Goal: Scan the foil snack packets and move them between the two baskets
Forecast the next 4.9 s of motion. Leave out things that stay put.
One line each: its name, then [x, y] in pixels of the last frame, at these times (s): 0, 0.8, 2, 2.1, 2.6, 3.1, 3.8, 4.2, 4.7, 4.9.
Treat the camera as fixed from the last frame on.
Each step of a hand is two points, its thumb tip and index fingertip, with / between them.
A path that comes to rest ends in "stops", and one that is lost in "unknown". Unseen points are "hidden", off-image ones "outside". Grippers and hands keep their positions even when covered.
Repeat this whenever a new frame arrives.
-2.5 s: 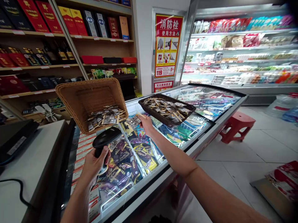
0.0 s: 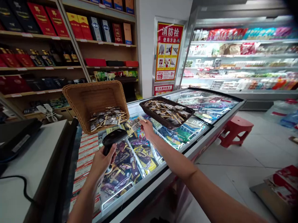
black barcode scanner: [113, 138] [115, 139] [78, 141] [79, 140] [97, 138] [115, 139] [117, 140] [118, 140] [105, 137] [98, 137]
foil snack packet: hidden hidden hidden [116, 124] [131, 126] [139, 125] [140, 124] [140, 123] [149, 111] [157, 109]
left hand: [118, 144]/[113, 152] [121, 146]/[115, 156] [89, 140]/[87, 150] [90, 140]/[88, 150] [105, 140]/[103, 149] [121, 144]/[116, 152] [122, 148]/[116, 154] [123, 148]/[116, 155] [112, 141]/[108, 148] [106, 140]/[103, 147]

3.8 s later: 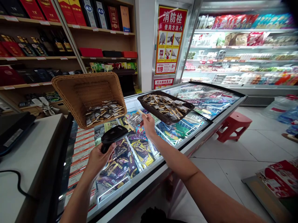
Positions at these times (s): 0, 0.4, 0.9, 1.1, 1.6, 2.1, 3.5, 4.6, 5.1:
black barcode scanner: [113, 136] [113, 136] [100, 132] [92, 133] [78, 137] [76, 136] [108, 135] [104, 134] [103, 134]
foil snack packet: [137, 119] [136, 118] [146, 105] [155, 103] hidden hidden hidden hidden hidden
foil snack packet: hidden hidden hidden hidden hidden [112, 117] [134, 118] [149, 102] [151, 99]
left hand: [118, 144]/[112, 150] [119, 144]/[112, 151] [107, 137]/[104, 144] [100, 136]/[98, 143] [86, 137]/[89, 147] [88, 136]/[87, 146] [114, 142]/[108, 149] [110, 139]/[106, 151] [109, 140]/[104, 149]
right hand: [141, 113]/[142, 118] [141, 113]/[141, 118] [149, 107]/[152, 108] [156, 101]/[159, 100] [107, 108]/[107, 100] [113, 121]/[110, 114] [133, 108]/[141, 116] [145, 103]/[146, 102] [151, 103]/[149, 101]

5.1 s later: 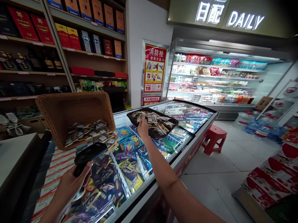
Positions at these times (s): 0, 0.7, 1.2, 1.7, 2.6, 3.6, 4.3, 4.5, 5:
black barcode scanner: [89, 155] [64, 157] [63, 158] [67, 157] [98, 155] [70, 155] [66, 157] [68, 156] [72, 156]
foil snack packet: hidden hidden [104, 140] [118, 139] [126, 135] [137, 118] hidden hidden hidden
foil snack packet: hidden hidden hidden hidden hidden hidden hidden [109, 141] [107, 133]
left hand: [95, 162]/[88, 174] [77, 157]/[71, 170] [74, 158]/[69, 170] [79, 158]/[74, 169] [102, 166]/[95, 174] [83, 156]/[73, 166] [81, 157]/[74, 166] [78, 157]/[75, 168] [79, 157]/[79, 167]
right hand: [140, 120]/[138, 118] [141, 122]/[139, 119] [101, 143]/[105, 134] [120, 130]/[121, 132] [128, 127]/[129, 130] [142, 119]/[143, 119] [112, 136]/[116, 135] [107, 145]/[114, 139] [110, 131]/[115, 132]

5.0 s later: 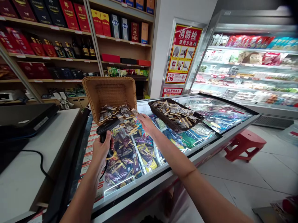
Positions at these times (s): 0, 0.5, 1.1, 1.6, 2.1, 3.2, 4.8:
black barcode scanner: [107, 128] [108, 128] [125, 132] [122, 132] [118, 129] stops
foil snack packet: [131, 115] [142, 121] [144, 120] [145, 120] [158, 103] hidden hidden
left hand: [112, 130]/[110, 137] [117, 130]/[112, 138] [131, 140]/[122, 146] [127, 137]/[120, 146] [124, 135]/[118, 145] [124, 137]/[118, 145] [124, 134]/[118, 141]
right hand: [134, 114]/[137, 115] [142, 118]/[148, 117] [146, 116]/[150, 117] [146, 116]/[150, 115] [157, 104]/[156, 100] [153, 108]/[152, 104] [141, 114]/[144, 110]

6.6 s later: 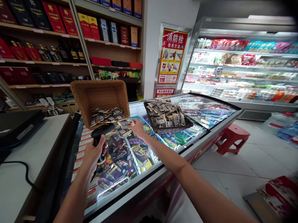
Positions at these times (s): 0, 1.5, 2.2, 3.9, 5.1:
black barcode scanner: hidden [109, 133] [96, 131] [101, 136] [82, 133]
foil snack packet: [126, 124] [137, 121] [141, 114] hidden hidden
right hand: [127, 125]/[130, 123] [139, 115]/[140, 119] [144, 112]/[147, 111] unknown

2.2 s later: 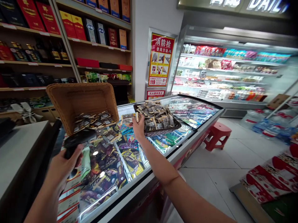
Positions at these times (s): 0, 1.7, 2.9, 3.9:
black barcode scanner: [78, 140] [84, 146] [62, 144] [61, 144]
left hand: [89, 145]/[80, 155] [90, 151]/[82, 160] [73, 148]/[66, 155] [72, 146]/[67, 156]

